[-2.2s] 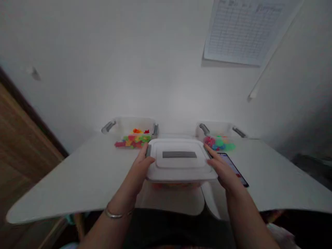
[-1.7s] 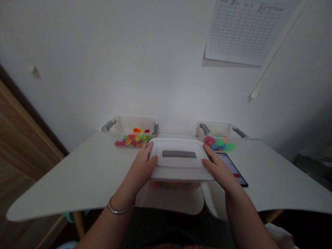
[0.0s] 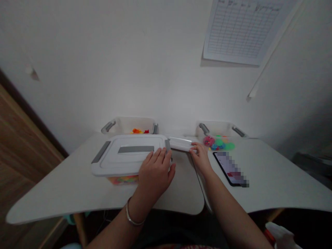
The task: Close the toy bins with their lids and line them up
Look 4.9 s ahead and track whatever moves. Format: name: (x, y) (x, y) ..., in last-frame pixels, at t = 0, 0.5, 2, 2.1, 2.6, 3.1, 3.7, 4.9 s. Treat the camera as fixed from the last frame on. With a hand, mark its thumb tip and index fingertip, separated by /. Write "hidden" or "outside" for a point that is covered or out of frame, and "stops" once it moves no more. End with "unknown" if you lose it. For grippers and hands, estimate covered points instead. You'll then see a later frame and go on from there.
clear lidded bin of colorful toy pieces: (133, 160) (134, 159) (168, 164) (169, 163) (180, 150) (181, 145) (181, 146) (181, 140)
clear bin of colorful building toys: (131, 127) (131, 127) (131, 127) (131, 127) (131, 127) (131, 127) (131, 127) (127, 135)
white lid with gray handle: (179, 142) (182, 132) (170, 146) (171, 145) (182, 136) (184, 132) (185, 132) (181, 125)
left hand: (173, 164)/(172, 152) (141, 157)/(139, 154) (159, 168)/(156, 153) (161, 169)/(159, 154) (173, 160)/(174, 143) (177, 158)/(180, 143) (175, 156)/(178, 142) (148, 139)/(149, 138)
right hand: (190, 150)/(191, 150) (199, 147)/(198, 148) (178, 173)/(178, 165) (181, 170)/(178, 162) (185, 159)/(184, 150) (189, 150)/(188, 145) (188, 148)/(185, 144) (185, 138)/(183, 130)

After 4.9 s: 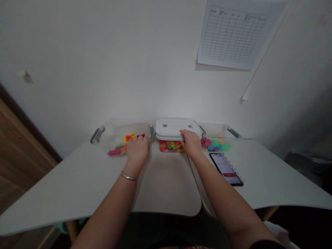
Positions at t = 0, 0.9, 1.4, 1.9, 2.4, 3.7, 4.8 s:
clear bin of colorful building toys: (123, 138) (138, 167) (163, 165) (167, 168) (167, 183) stops
white lid with gray handle: (177, 127) (177, 127) (176, 127) (177, 127) (177, 126) (177, 125) (178, 154)
left hand: (145, 142)/(146, 141) (166, 178)/(172, 172) (199, 183)/(205, 166) (177, 157)/(172, 140) (179, 156)/(174, 140) (172, 138)/(170, 134) (136, 159)/(147, 150)
right hand: (182, 140)/(180, 132) (181, 141)/(181, 134) (183, 136)/(180, 135) (182, 135)/(180, 134) (183, 135)/(181, 136) (183, 128)/(184, 130) (197, 147)/(195, 137)

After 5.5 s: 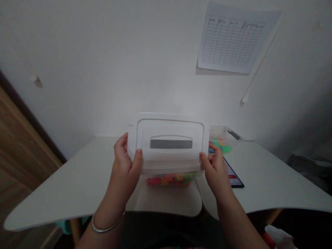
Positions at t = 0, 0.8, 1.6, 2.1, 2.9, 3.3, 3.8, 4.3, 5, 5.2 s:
clear bin of colorful building toys: (169, 178) (169, 178) (169, 178) (172, 183) (172, 184) (173, 185) (148, 172) (123, 171) (130, 145) (131, 143)
white lid with gray handle: (170, 143) (172, 160) (172, 162) (172, 161) (172, 162) (172, 163) (151, 154) (125, 154) (131, 133) (132, 130)
left hand: (141, 151)/(128, 134) (144, 158)/(146, 154) (143, 158)/(143, 154) (145, 157)/(148, 154) (145, 159)/(142, 147) (151, 158)/(148, 147) (175, 167)/(177, 159) (159, 161)/(156, 157) (155, 145)/(151, 137) (157, 146)/(153, 135)
right hand: (201, 153)/(205, 145) (202, 160)/(201, 164) (200, 158)/(200, 163) (200, 156)/(194, 154) (200, 160)/(197, 146) (202, 154)/(198, 147) (186, 163)/(184, 147) (180, 166)/(176, 156) (181, 166)/(178, 159) (182, 166)/(178, 159)

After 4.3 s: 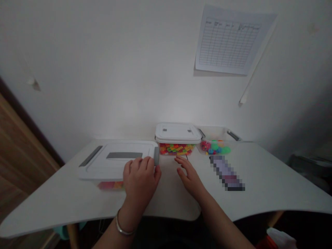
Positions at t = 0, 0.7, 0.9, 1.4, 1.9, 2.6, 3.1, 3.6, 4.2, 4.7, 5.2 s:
clear bin of colorful building toys: (118, 177) (127, 149) (128, 146) stops
clear bin of toy balls: (217, 141) (217, 141) (217, 141) (217, 140) (217, 140) (233, 150) (195, 168) (182, 168) (180, 170) (167, 169) (167, 170)
white lid with gray handle: (121, 158) (128, 136) (129, 133) stops
left hand: (156, 165)/(153, 160) (153, 148)/(149, 140) (155, 148)/(151, 137) (156, 152)/(153, 136) (158, 162)/(161, 149) (157, 160)/(159, 151) (155, 155)/(158, 149) (150, 156)/(158, 147) (150, 154)/(152, 152) (142, 151)/(149, 146) (140, 155)/(144, 149)
right hand: (178, 169)/(174, 159) (180, 169)/(176, 161) (180, 169)/(177, 161) (203, 148)/(204, 141) (207, 144)/(208, 142) (219, 158)/(218, 154) (180, 181)/(178, 183) (164, 181)/(157, 173) (177, 183)/(179, 186) (160, 185)/(160, 185) (197, 143)/(195, 138)

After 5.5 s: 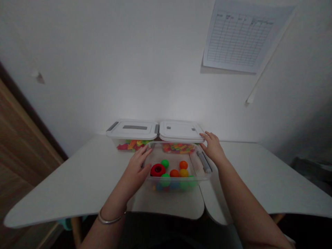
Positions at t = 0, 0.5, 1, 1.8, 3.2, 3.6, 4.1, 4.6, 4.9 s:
clear bin of toy balls: (175, 167) (175, 167) (175, 167) (175, 167) (175, 167) (175, 167) (174, 186) stops
white lid with gray handle: (182, 129) (187, 129) (173, 161) (178, 147) (174, 158) (175, 162) stops
left hand: (150, 163)/(153, 150) (149, 161)/(150, 148) (140, 151)/(136, 142) (152, 159)/(144, 141) (145, 160)/(146, 150) (143, 159)/(146, 152) (145, 157)/(150, 155) (143, 157)/(141, 147) (145, 156)/(142, 146)
right hand: (200, 143)/(200, 134) (208, 139)/(207, 138) (215, 169)/(219, 167) (208, 158)/(215, 143) (204, 163)/(202, 154) (205, 163)/(204, 160) (204, 162)/(196, 154) (203, 164)/(202, 150) (203, 164)/(201, 150)

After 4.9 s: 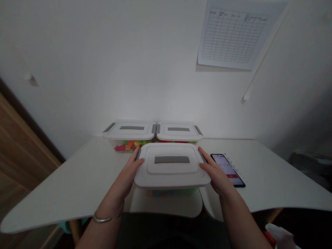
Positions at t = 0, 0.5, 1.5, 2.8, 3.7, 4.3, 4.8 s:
clear bin of toy balls: (172, 187) (172, 189) (166, 182) (175, 180) (230, 168) (232, 145) hidden
white lid with gray handle: (172, 163) (171, 164) (162, 160) (175, 158) (229, 154) (233, 136) hidden
left hand: (143, 156)/(139, 146) (148, 157)/(146, 147) (173, 169)/(172, 159) (145, 165)/(146, 151) (201, 186)/(200, 151) (167, 152)/(170, 138) (167, 154)/(170, 139)
right hand: (200, 162)/(199, 149) (195, 163)/(195, 148) (201, 160)/(197, 151) (216, 173)/(212, 167) (259, 163)/(253, 152) (258, 139)/(245, 136) unknown

